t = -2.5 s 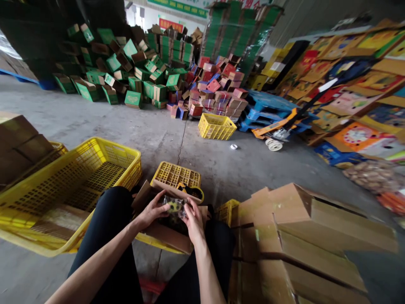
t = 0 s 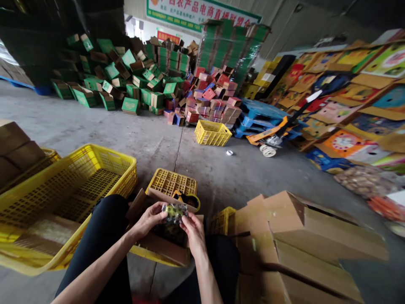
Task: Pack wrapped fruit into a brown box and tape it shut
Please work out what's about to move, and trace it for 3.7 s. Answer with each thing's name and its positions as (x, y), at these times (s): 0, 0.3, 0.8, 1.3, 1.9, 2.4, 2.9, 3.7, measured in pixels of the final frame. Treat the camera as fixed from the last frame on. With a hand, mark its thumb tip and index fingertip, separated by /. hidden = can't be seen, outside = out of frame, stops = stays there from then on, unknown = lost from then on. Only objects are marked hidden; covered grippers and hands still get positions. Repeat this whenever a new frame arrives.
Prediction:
plastic-wrapped green fruit: (174, 211) (168, 209) (167, 212) (164, 213) (169, 213) (167, 210) (169, 213) (153, 204)
left hand: (167, 212)/(169, 208) (165, 213)/(167, 203) (160, 204)/(160, 208) (159, 204)/(162, 206) (162, 214)/(165, 198) (162, 214)/(162, 205) (159, 213)/(163, 200) (154, 210)/(153, 198)
right hand: (183, 216)/(182, 213) (177, 214)/(179, 207) (177, 212)/(179, 212) (173, 216)/(172, 215) (178, 213)/(178, 209) (185, 209)/(181, 206) (178, 216)/(180, 209) (168, 229)/(166, 219)

